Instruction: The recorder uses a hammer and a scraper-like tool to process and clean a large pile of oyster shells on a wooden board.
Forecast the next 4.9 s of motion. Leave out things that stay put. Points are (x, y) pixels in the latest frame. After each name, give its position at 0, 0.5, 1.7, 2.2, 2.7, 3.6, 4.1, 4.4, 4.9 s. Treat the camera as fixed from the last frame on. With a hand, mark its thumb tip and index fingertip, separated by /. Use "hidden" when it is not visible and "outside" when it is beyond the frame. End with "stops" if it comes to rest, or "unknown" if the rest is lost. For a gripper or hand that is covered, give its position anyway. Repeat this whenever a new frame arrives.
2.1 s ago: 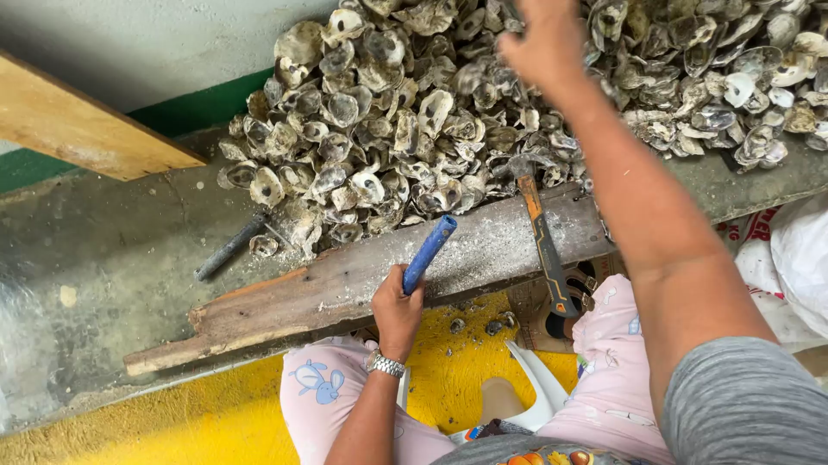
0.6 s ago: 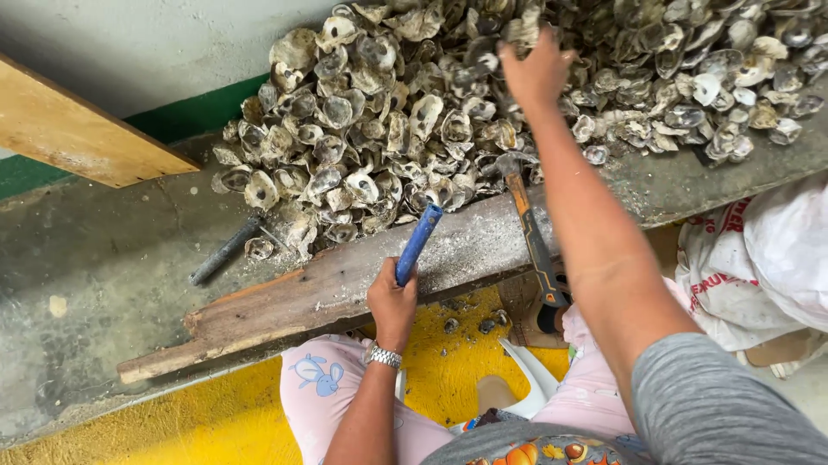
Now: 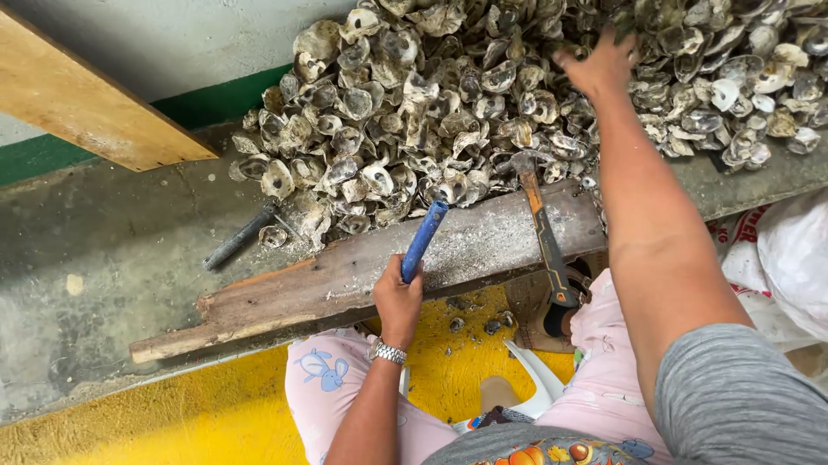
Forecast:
dark olive oyster shell: hidden (563, 53) (450, 66) (444, 65) (444, 65) hidden hidden hidden hidden
pale oblong oyster shell: hidden hidden hidden hidden hidden hidden (552, 28) (563, 32) (460, 82)
right hand: (552, 56)/(604, 22) (559, 77)/(585, 35) (466, 97)/(476, 49) outside unknown

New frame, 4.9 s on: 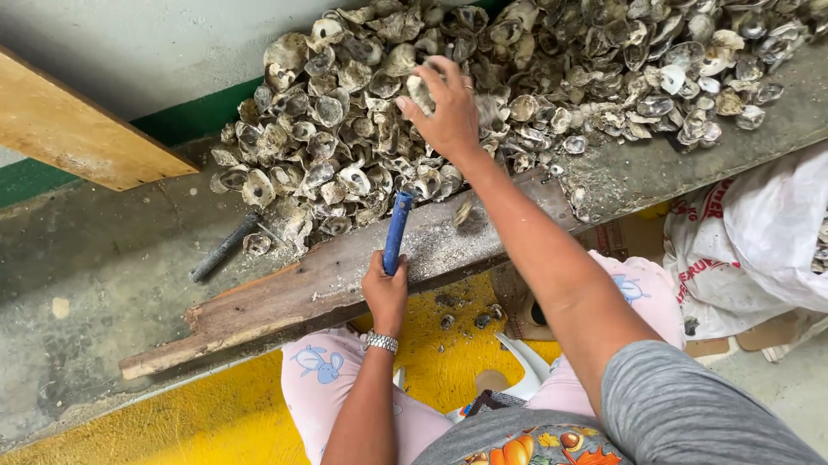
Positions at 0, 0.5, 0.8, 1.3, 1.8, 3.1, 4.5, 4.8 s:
blue-handled pick tool: (396, 232) (458, 243) (394, 211) (430, 224) (424, 217) (396, 241) (403, 257) (404, 254)
orange and black claw hammer: (516, 218) (516, 218) (516, 218) (516, 218) (516, 218) (516, 218) (488, 276) (497, 311)
white oyster shell with a dark spot: hidden hidden hidden hidden hidden (458, 216) (439, 276) (439, 276)
small round brown oyster shell: (464, 212) (464, 212) (464, 212) (388, 224) stops
pale oblong oyster shell: (420, 92) (404, 105) (404, 105) (404, 105) (404, 105) hidden hidden hidden
small pearly grey oyster shell: hidden (477, 82) (476, 89) (432, 97) hidden hidden hidden hidden
left hand: (403, 257)/(393, 265) (442, 264)/(433, 242) (403, 239)/(388, 220) (417, 251)/(411, 237) (411, 245)/(405, 229) (407, 268)/(395, 259) (399, 281)/(383, 264) (400, 280)/(382, 262)
right hand: (406, 103)/(420, 75) (505, 101)/(524, 77) (482, 103)/(492, 78) (463, 65)/(445, 61) (507, 34)/outside (474, 214)/(469, 194) (505, 299)/(508, 255) (501, 325)/(516, 299)

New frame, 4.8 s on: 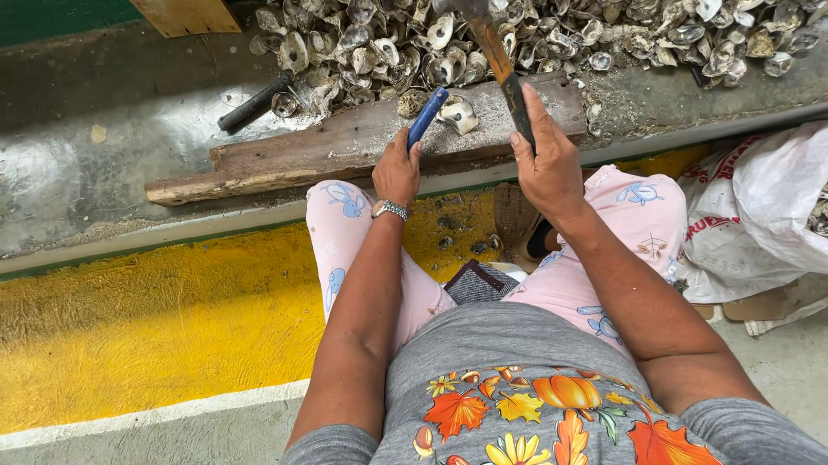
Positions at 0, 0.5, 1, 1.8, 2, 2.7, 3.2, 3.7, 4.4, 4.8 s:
blue-handled pick tool: (426, 119) (422, 115) (454, 122) (439, 106) (406, 102) (389, 98) (368, 100) (370, 100) (381, 109) (379, 112)
orange and black claw hammer: (510, 85) (552, 94) (545, 98) stops
white oyster shell with a dark spot: (458, 115) (463, 95) (496, 118) (499, 102) (506, 103) hidden hidden hidden hidden hidden
rough grey and white oyster shell: hidden hidden hidden hidden hidden hidden hidden (450, 60) (455, 111) (453, 101)
left hand: (418, 142)/(404, 127) (420, 139)/(408, 130) (438, 146)/(430, 126) (427, 139)/(415, 118) (406, 131)/(393, 118) (393, 123)/(382, 114) (377, 125)/(375, 126) (379, 124)/(378, 126) (411, 123)/(401, 100) (380, 143)/(363, 133)
right hand: (509, 135)/(527, 90) (531, 119)/(537, 116) (512, 102)/(522, 90) (512, 103)/(513, 96) (519, 109)/(522, 98) (675, 144)/(670, 144) (461, 77)/(460, 72) (468, 73)/(467, 62) (475, 125)/(476, 118) (471, 117)/(473, 113)

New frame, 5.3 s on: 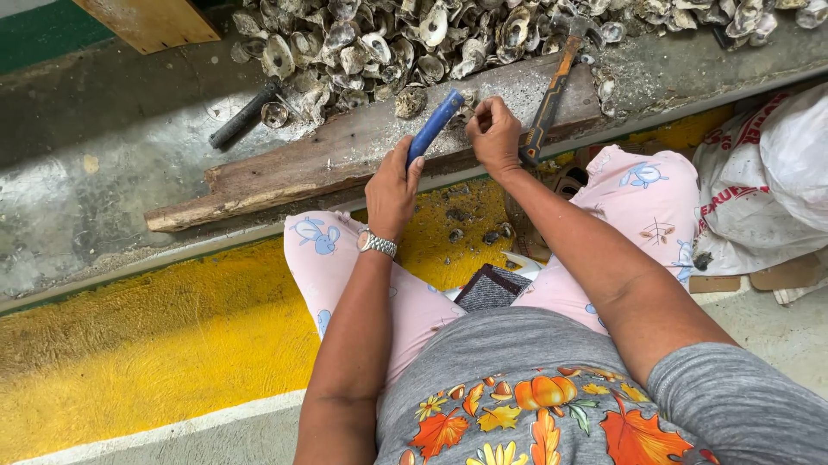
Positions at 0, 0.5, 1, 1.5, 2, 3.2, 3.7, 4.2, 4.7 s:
blue-handled pick tool: (435, 124) (437, 124) (427, 120) (422, 125) (404, 134) (438, 130) (440, 125) (437, 126) (431, 129)
orange and black claw hammer: (551, 96) (551, 96) (558, 87) (563, 90) (480, 129) (525, 159) (526, 169) (511, 170) (508, 169)
rough grey and white oyster shell: (463, 108) (473, 115) (447, 149) stops
left hand: (419, 157)/(407, 136) (423, 154)/(412, 135) (414, 154)/(405, 137) (411, 156)/(402, 140) (402, 166)/(390, 149) (427, 159)/(422, 146) (430, 157)/(422, 142) (423, 158)/(416, 144) (419, 160)/(410, 145)
right hand: (476, 117)/(479, 113) (473, 122)/(480, 117) (520, 88)/(541, 82) (554, 104)/(566, 72) (487, 130)/(485, 76) (519, 162)/(524, 133) (527, 170)/(529, 139) (508, 176)/(514, 138) (506, 175)/(514, 137)

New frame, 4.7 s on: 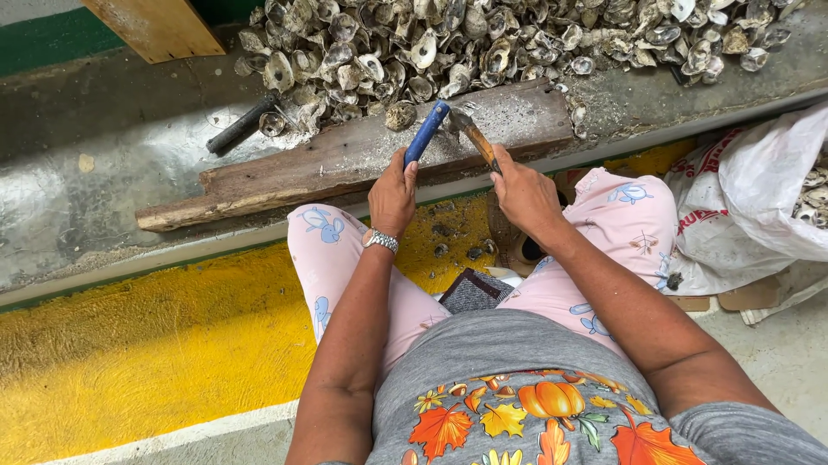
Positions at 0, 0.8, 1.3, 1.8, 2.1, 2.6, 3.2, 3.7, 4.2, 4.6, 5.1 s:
blue-handled pick tool: (426, 133) (432, 130) (444, 134) (447, 135) (442, 130) (441, 134) (426, 130) stops
orange and black claw hammer: (497, 165) (501, 141) (517, 131) (555, 137) (541, 138) (553, 141) (508, 173) (506, 170) stops
left hand: (414, 160)/(406, 148) (422, 160)/(412, 149) (430, 162)/(423, 151) (431, 159)/(422, 149) (428, 157)/(418, 146) (427, 159)/(416, 147) (416, 154)/(407, 148) stops
right hand: (494, 177)/(501, 143) (501, 149)/(507, 104) (507, 147)/(518, 94) (540, 145)/(562, 99) (529, 153)/(543, 111) (536, 142)/(562, 99) (504, 177)/(508, 140) (505, 182)/(509, 148) (497, 183)/(503, 145) stops

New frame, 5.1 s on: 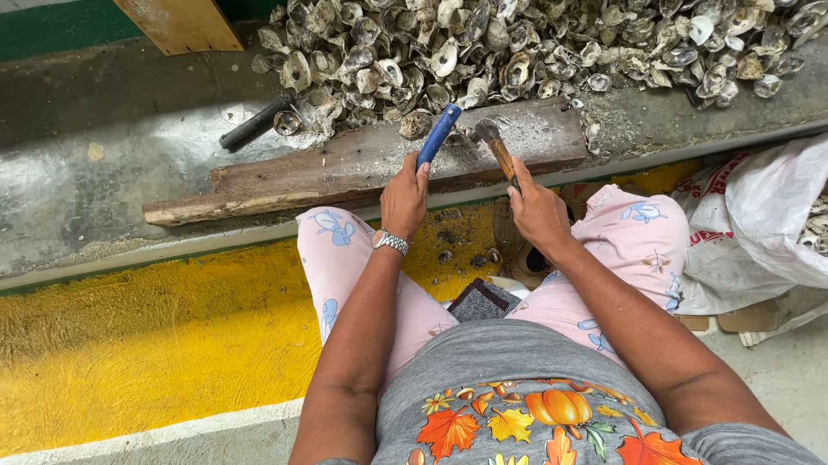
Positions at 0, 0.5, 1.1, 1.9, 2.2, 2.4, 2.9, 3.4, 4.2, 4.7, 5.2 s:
blue-handled pick tool: (437, 137) (441, 136) (443, 135) (447, 153) (436, 147) (419, 135) (397, 125) (391, 149) stops
orange and black claw hammer: (514, 180) (514, 181) (526, 127) (507, 157) (544, 133) (534, 131) (534, 146) (534, 146) (481, 168) (481, 153) (471, 167)
rough grey and white oyster shell: (458, 138) (458, 138) (458, 138) (437, 161) (445, 172) (441, 173) (444, 162) (450, 149) (436, 148) (439, 150) (430, 151)
left hand: (425, 163)/(419, 156) (429, 161)/(419, 156) (432, 162)/(418, 162) (434, 173)/(419, 172) (428, 169)/(415, 170) (412, 156)/(406, 158) (397, 155)/(382, 141) (433, 151)/(435, 139) (417, 157)/(417, 148) (420, 166)/(420, 155) (423, 168)/(421, 151)
right hand: (510, 190)/(519, 155) (511, 190)/(519, 153) (517, 145)/(522, 104) (510, 169)/(503, 127) (539, 141)/(548, 99) (535, 144)/(536, 111) (451, 180)/(451, 150) (482, 142)/(483, 125) (475, 167)/(478, 172) (467, 162)/(474, 151) (462, 171)/(470, 157)

